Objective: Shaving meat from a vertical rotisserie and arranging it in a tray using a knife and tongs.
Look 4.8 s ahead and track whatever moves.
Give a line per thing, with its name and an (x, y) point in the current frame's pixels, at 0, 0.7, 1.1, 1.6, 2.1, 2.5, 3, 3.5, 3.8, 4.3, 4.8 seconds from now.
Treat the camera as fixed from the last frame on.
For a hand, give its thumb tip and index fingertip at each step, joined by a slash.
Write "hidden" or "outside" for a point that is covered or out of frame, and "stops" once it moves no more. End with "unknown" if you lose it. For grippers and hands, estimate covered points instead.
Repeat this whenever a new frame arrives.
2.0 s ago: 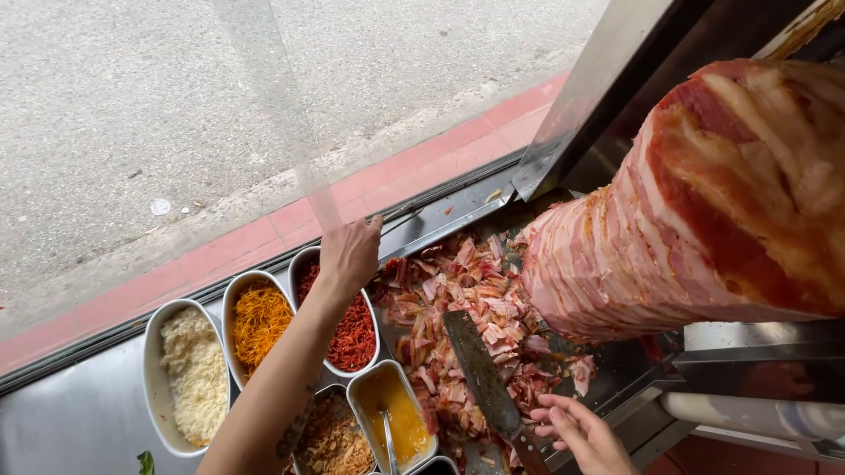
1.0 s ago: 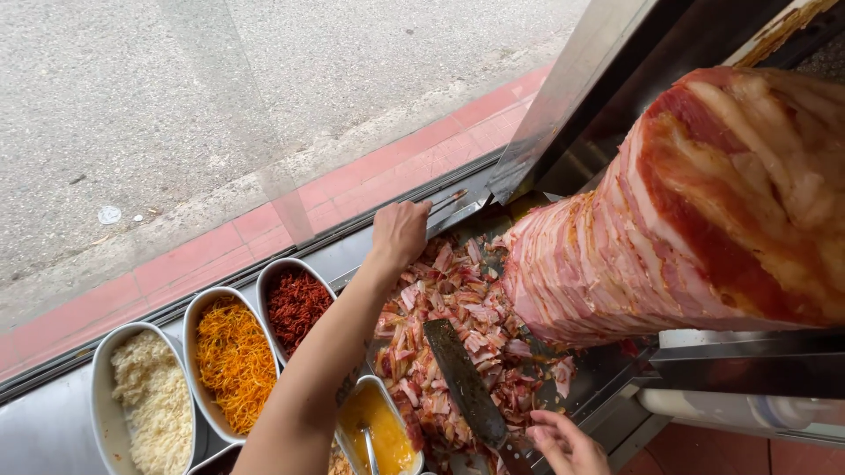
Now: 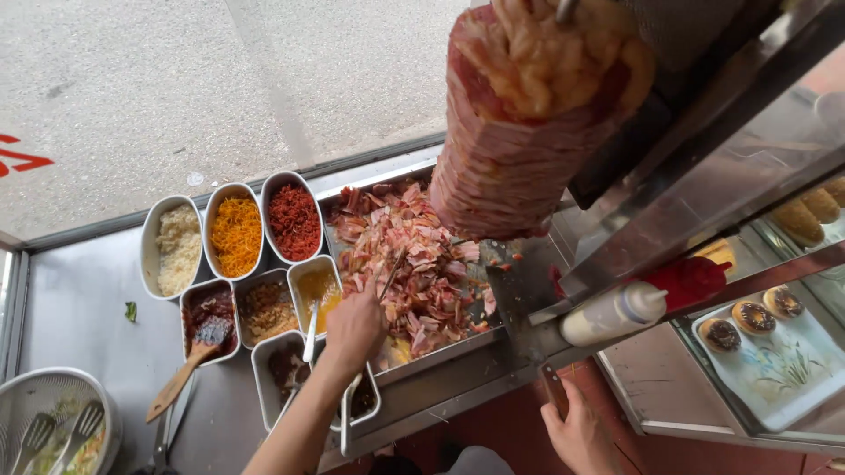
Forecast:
small metal tongs: (387, 281) (415, 362) (372, 331) (422, 356) (373, 218) (401, 208) (405, 204) (416, 242) (366, 195) (375, 242) (393, 256)
wide knife with wooden handle: (535, 343) (517, 311) (522, 314) (521, 321) (520, 296) (494, 257) (527, 304) (516, 271) (488, 258) (511, 293) (531, 303)
pile of shaved meat: (409, 270) (418, 280) (419, 279) (423, 281) (425, 282) (442, 281) (445, 297) (447, 298) (429, 291) (434, 296) (438, 293)
left hand: (375, 298)/(368, 265) (414, 397)/(393, 381) (387, 359)/(364, 351) (418, 387)/(409, 389) (364, 232)/(363, 246) (385, 219)/(382, 212) (384, 214)/(382, 211) (384, 247)/(380, 256) (347, 210)/(352, 190) (347, 257)/(363, 249) (379, 272)/(373, 280)
right hand: (550, 408)/(566, 385) (524, 371)/(538, 344) (538, 375)/(553, 342) (547, 383)/(555, 349) (531, 344)/(545, 315) (509, 303)/(518, 278) (556, 361)/(560, 331) (523, 300)/(533, 276) (509, 306)/(517, 282) (544, 352)/(541, 322) (552, 367)/(555, 335)

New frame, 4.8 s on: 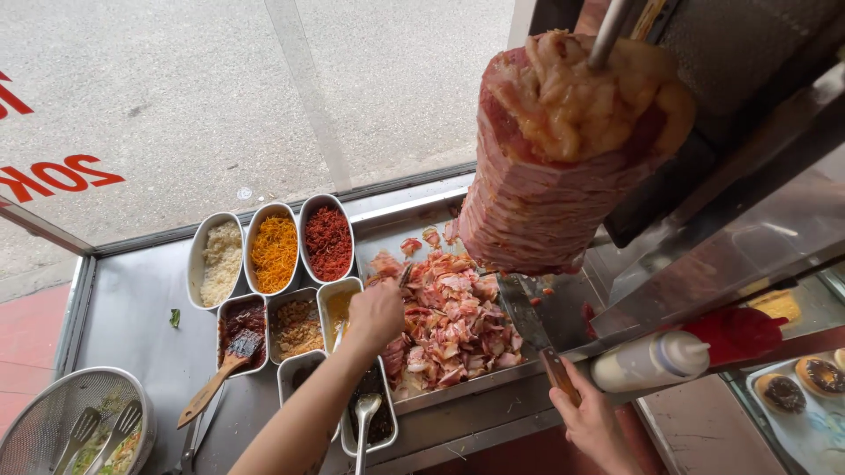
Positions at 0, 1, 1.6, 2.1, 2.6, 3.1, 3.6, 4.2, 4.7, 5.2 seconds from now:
small metal tongs: (403, 278) (418, 382) (451, 380) (374, 432) stops
wide knife with wooden handle: (535, 330) (544, 364) (539, 348) (506, 373) stops
pile of shaved meat: (449, 317) (451, 352) (349, 384) stops
metal tub of brown topping with thin spoon: (298, 379) (298, 379) (298, 379) (298, 379) (298, 379) (298, 379) (298, 379) (304, 402) (264, 435) (227, 447)
metal tub of dark sauce with spoon: (370, 412) (370, 412) (370, 412) (370, 412) (370, 412) (370, 412) (370, 412) (370, 412) (370, 404) (314, 408)
left hand: (389, 293)/(383, 301) (419, 415)/(413, 395) (457, 424)/(425, 384) outside outside outside outside (261, 441)/(267, 446) outside outside
right hand: (555, 396)/(559, 364) (572, 432)/(579, 395) (554, 419)/(575, 382) (424, 471)/(441, 422) (75, 473)/(93, 419) outside (341, 402)/(336, 401) (380, 469)/(378, 470) (379, 453)/(379, 467) (323, 459)/(323, 467)

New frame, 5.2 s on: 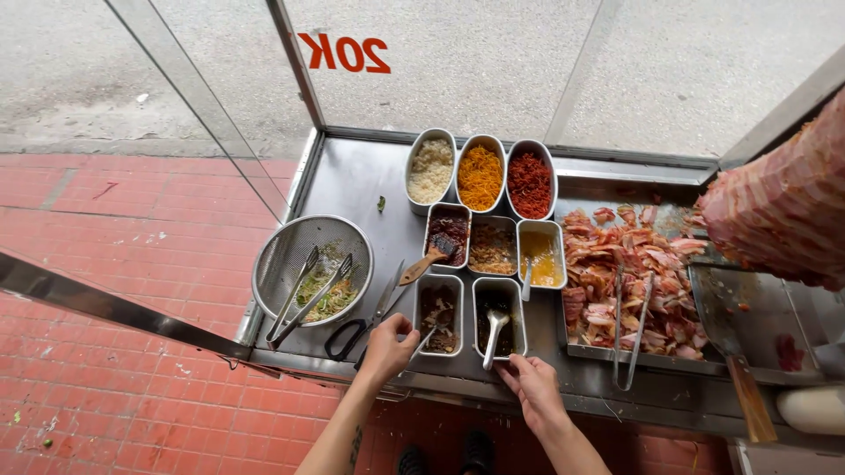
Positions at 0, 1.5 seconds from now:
metal tub of brown topping with thin spoon: (438, 315) (569, 326)
metal tub of dark sauce with spoon: (499, 318) (628, 339)
left hand: (414, 333)/(408, 337) outside/(665, 433)
right hand: (515, 357)/(512, 364) outside

